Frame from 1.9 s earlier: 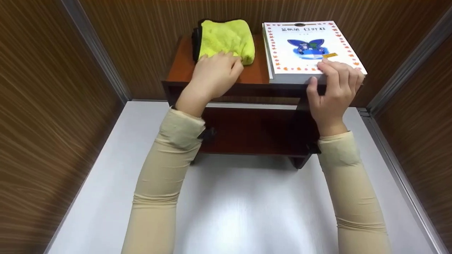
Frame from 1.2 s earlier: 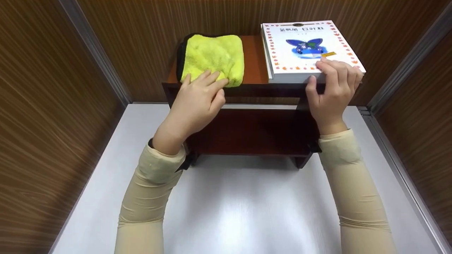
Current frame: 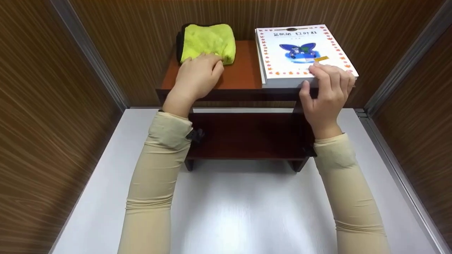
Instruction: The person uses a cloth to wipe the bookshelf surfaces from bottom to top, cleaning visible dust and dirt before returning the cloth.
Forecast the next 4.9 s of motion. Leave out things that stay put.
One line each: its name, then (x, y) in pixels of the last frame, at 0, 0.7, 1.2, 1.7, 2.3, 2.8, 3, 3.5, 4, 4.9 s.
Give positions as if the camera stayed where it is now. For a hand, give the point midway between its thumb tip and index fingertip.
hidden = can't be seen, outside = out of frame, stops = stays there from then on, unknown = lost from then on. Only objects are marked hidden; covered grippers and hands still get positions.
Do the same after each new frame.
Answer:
yellow-green cloth with black trim: (206, 44) (185, 65) (184, 59) (188, 44) (179, 46) (171, 56) (170, 59) (171, 65) (174, 62) (181, 44)
left hand: (226, 63) (205, 91) (200, 80) (201, 63) (195, 66) (188, 75) (186, 78) (185, 87) (185, 80) (196, 62)

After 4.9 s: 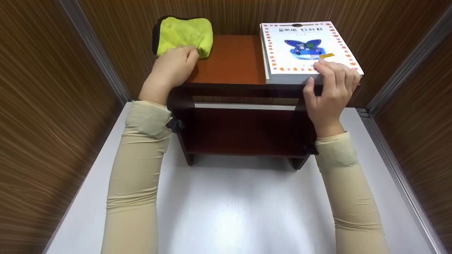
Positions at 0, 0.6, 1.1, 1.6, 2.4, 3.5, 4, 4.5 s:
yellow-green cloth with black trim: (184, 37) (185, 35) (187, 40) (184, 52) (192, 50) (204, 42) (206, 55) (212, 58)
left hand: (198, 56) (201, 54) (197, 58) (189, 77) (201, 67) (215, 66) (219, 85) (225, 84)

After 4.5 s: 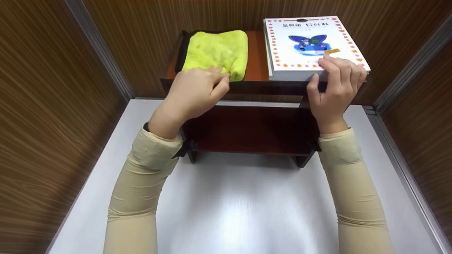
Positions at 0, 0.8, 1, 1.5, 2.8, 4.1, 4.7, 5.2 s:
yellow-green cloth with black trim: (214, 54) (222, 34) (221, 35) (229, 46) (237, 48) (239, 38) (238, 54) (239, 52)
left hand: (228, 81) (241, 48) (242, 52) (250, 68) (261, 74) (259, 63) (261, 82) (262, 77)

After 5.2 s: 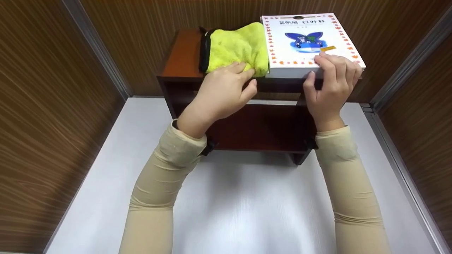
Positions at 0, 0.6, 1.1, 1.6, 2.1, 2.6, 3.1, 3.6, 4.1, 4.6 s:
yellow-green cloth with black trim: (235, 49) (236, 30) (231, 30) (201, 32) (186, 33) (182, 37) (175, 51) (176, 52) (193, 53) (228, 56)
left hand: (258, 74) (255, 53) (251, 45) (217, 42) (196, 43) (190, 51) (183, 72) (189, 75) (214, 79) (247, 84)

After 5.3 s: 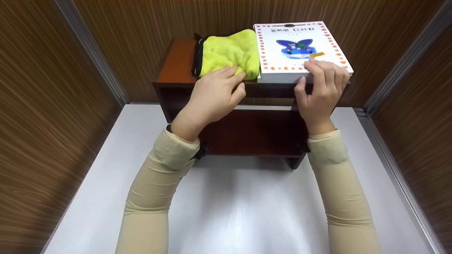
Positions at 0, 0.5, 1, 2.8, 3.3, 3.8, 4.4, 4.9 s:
yellow-green cloth with black trim: (227, 55) (228, 42) (227, 39) hidden (167, 89) (168, 102) (168, 115) (182, 159)
left hand: (248, 78) (251, 59) (251, 52) unknown

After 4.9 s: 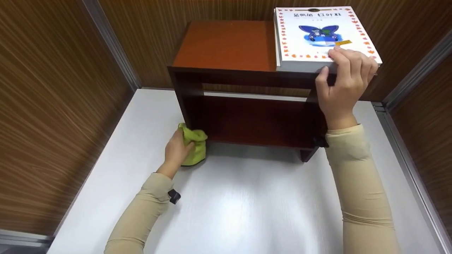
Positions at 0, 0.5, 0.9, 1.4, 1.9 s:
yellow-green cloth with black trim: (194, 145) (195, 159) (171, 98) (186, 126) (187, 163)
left hand: (192, 132) (193, 143) (171, 94) (184, 121) (196, 153)

